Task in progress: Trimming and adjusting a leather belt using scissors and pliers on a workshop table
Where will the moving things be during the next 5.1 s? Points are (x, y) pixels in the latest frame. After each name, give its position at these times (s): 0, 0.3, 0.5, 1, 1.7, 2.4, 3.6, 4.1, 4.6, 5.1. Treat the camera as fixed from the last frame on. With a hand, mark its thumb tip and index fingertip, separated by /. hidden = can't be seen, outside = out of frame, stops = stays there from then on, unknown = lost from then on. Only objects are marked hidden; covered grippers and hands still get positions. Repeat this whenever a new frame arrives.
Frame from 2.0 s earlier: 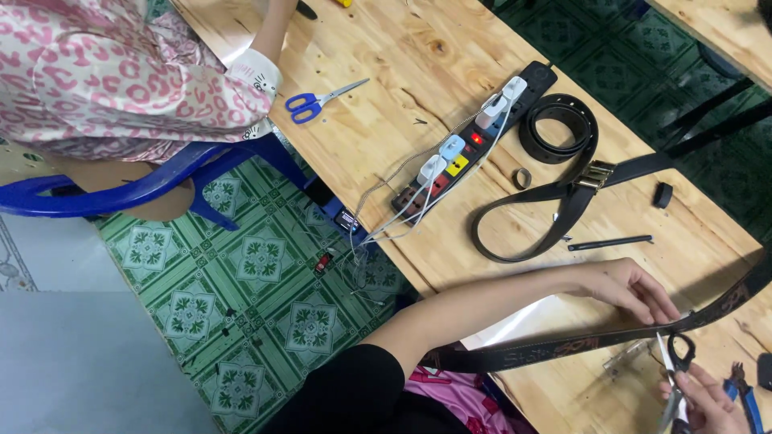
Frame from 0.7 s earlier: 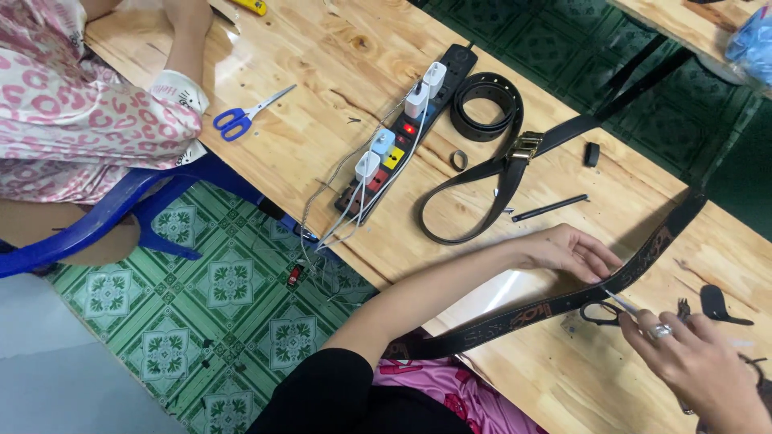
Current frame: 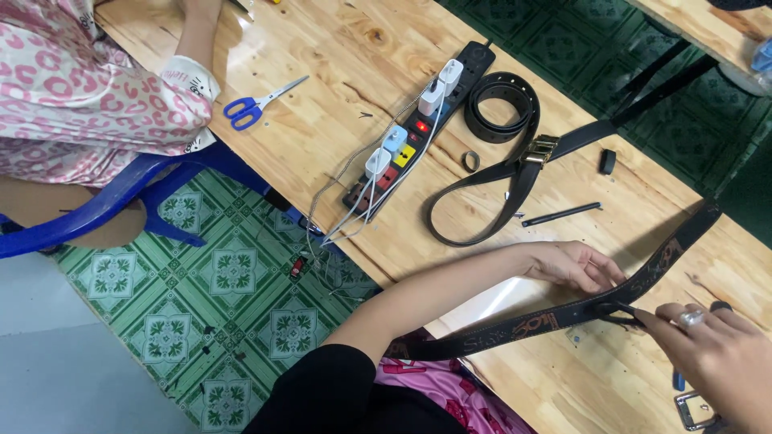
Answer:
black belt strap with orange lettering: (600, 306) (605, 304) (603, 307) (604, 308) (589, 318) (621, 356) (621, 301) (601, 296) (602, 296) (603, 302)
black-handled scissors: (645, 323) (663, 314) (673, 327) (661, 344) (681, 358) (691, 407) (701, 343) (698, 343) (688, 340) (692, 339)
left hand: (597, 293)/(624, 283) (603, 295)/(626, 284) (602, 298)/(627, 287) (605, 297)/(623, 292) (604, 304)/(628, 294) (628, 333)/(643, 321) (640, 308)/(639, 289) (613, 299)/(615, 281) (610, 299)/(615, 283) (615, 307)/(619, 291)
right hand: (667, 326)/(642, 310) (651, 322)/(663, 306) (669, 318)/(685, 316) (655, 345)/(624, 339) (677, 325)/(698, 320) (720, 386)/(758, 387) (738, 345)/(746, 339) (727, 349)/(737, 329) (716, 355)/(738, 339) (716, 349)/(742, 334)

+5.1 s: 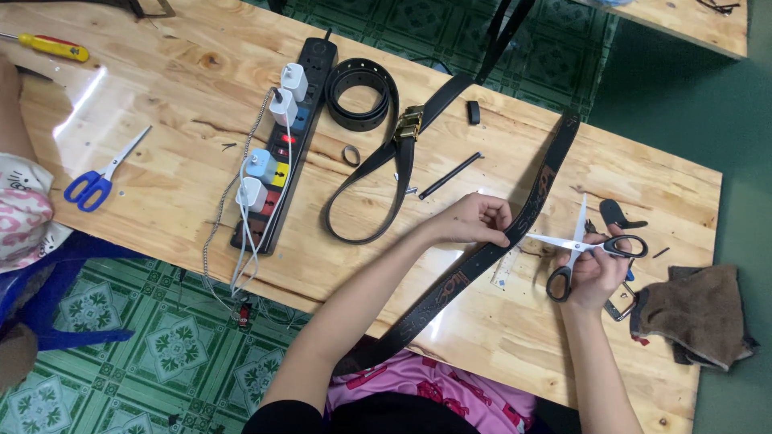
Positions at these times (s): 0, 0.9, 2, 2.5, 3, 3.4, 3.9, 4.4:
black belt strap with orange lettering: (498, 245) (505, 231) (523, 239) (517, 240) (519, 243) (519, 240) (519, 242) (509, 242)
black-handled scissors: (579, 247) (586, 255) (592, 265) (599, 276) (583, 260) (594, 269) (587, 261) (572, 261)
left hand: (508, 246)/(507, 230) (517, 214)/(514, 205) (523, 230)/(534, 215) (521, 230)/(532, 213) (521, 232)/(532, 217) (521, 230)/(532, 214) (521, 234)/(531, 219) (515, 238)/(522, 218)
right hand: (597, 249)/(612, 227) (589, 254)/(599, 241) (587, 258)/(605, 265) (581, 259)/(586, 279) (579, 254)/(590, 259) (586, 272)/(573, 281) (575, 258)/(587, 264) (569, 266)/(588, 258)

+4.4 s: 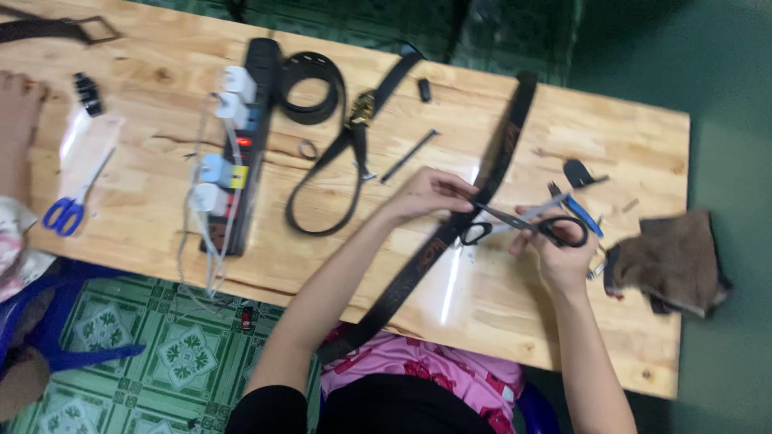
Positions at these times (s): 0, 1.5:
black-handled scissors: (521, 224) (561, 242)
right hand: (519, 230)/(534, 220) (561, 242)/(579, 253)

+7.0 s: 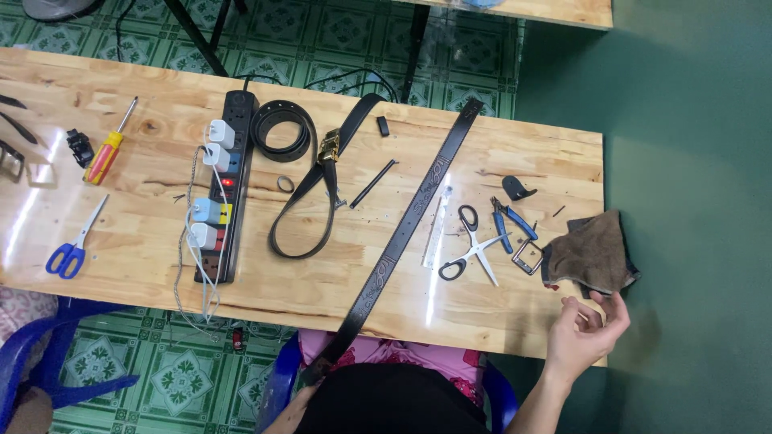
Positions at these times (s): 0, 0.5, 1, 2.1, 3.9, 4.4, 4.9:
right hand: (578, 300)/(614, 296) (575, 299)/(611, 293) (574, 298)/(611, 293) (568, 303)/(601, 291) (550, 293)/(582, 280) (550, 294)/(582, 281) (535, 287)/(557, 274)

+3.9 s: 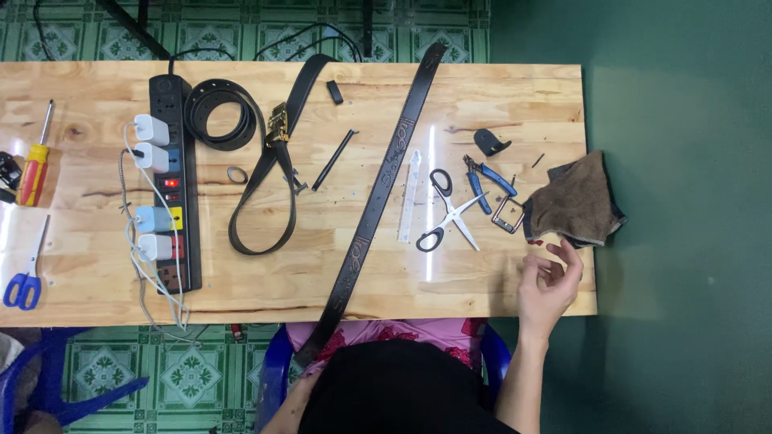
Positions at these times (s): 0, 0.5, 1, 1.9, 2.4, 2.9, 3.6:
black belt strap with orange lettering: (376, 201) (376, 201) (376, 201) (379, 210) (379, 200) (383, 186) (386, 187)
clear plastic ruler: (410, 195) (410, 195) (410, 195) (410, 195) (410, 195) (439, 168) (439, 158)
right hand: (532, 259)/(564, 242) (532, 260)/(564, 244) (516, 255)/(538, 238) (399, 239)/(411, 185) (406, 224)/(421, 176) (413, 199)/(427, 183) (445, 174)/(448, 165)

